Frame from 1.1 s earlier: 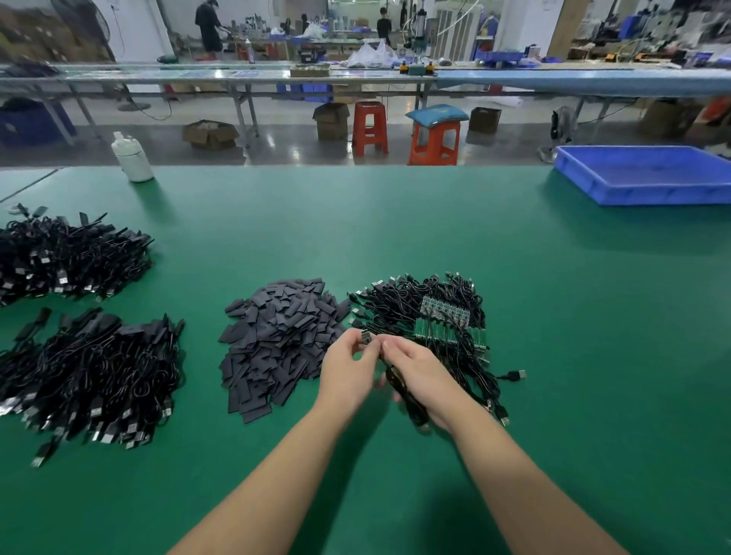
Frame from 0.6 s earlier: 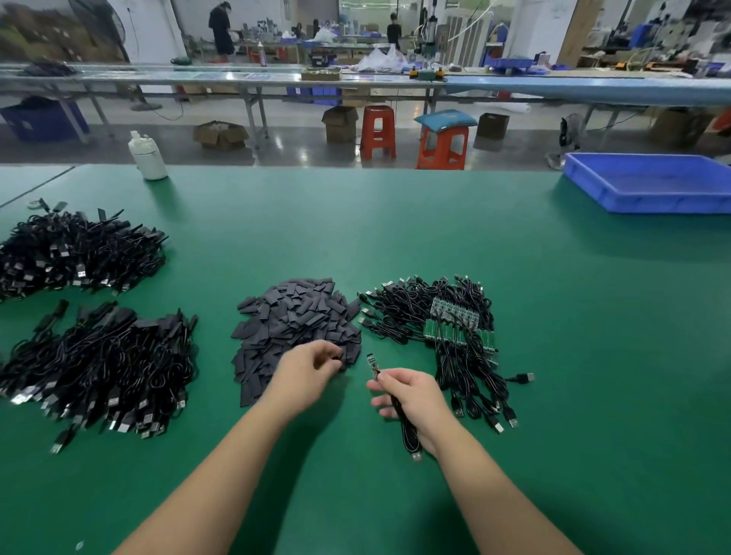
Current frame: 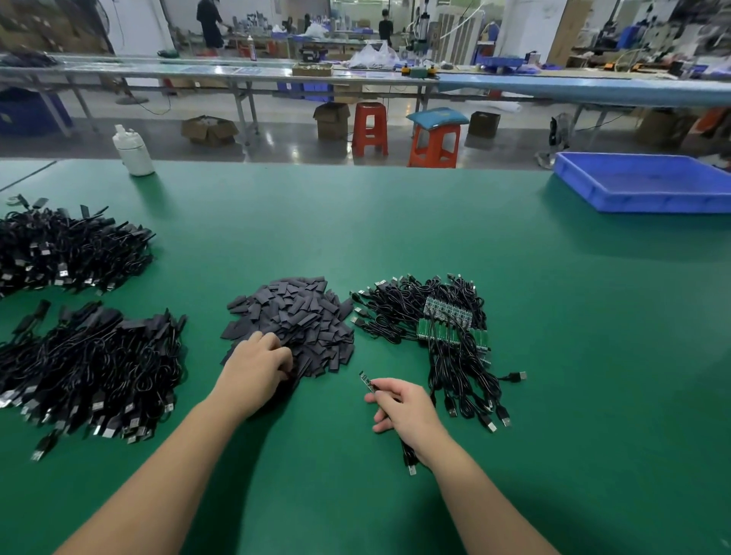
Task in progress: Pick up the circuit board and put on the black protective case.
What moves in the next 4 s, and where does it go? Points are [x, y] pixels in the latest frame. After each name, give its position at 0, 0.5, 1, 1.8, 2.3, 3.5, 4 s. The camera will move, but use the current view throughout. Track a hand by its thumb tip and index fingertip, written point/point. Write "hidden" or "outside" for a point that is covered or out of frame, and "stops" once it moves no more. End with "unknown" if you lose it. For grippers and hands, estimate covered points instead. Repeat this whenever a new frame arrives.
black USB cable with small circuit board: [397, 428] [400, 438] [402, 438] [405, 440] [406, 443] [398, 445] [394, 420]
flat black protective sleeve: hidden [329, 391] [346, 395] [354, 403] [367, 400] [372, 399] [373, 359]
left hand: [285, 373]/[287, 366] [337, 394]/[340, 378] [347, 396]/[351, 384] [355, 406]/[359, 394] [368, 402]/[370, 402] [351, 405]/[363, 393] [369, 386]/[354, 354]
right hand: [379, 396]/[371, 382] [371, 397]/[358, 388] [373, 395]/[361, 392] [375, 401]/[366, 380] [375, 401]/[363, 385] [375, 397]/[366, 409] [379, 378]/[369, 381]

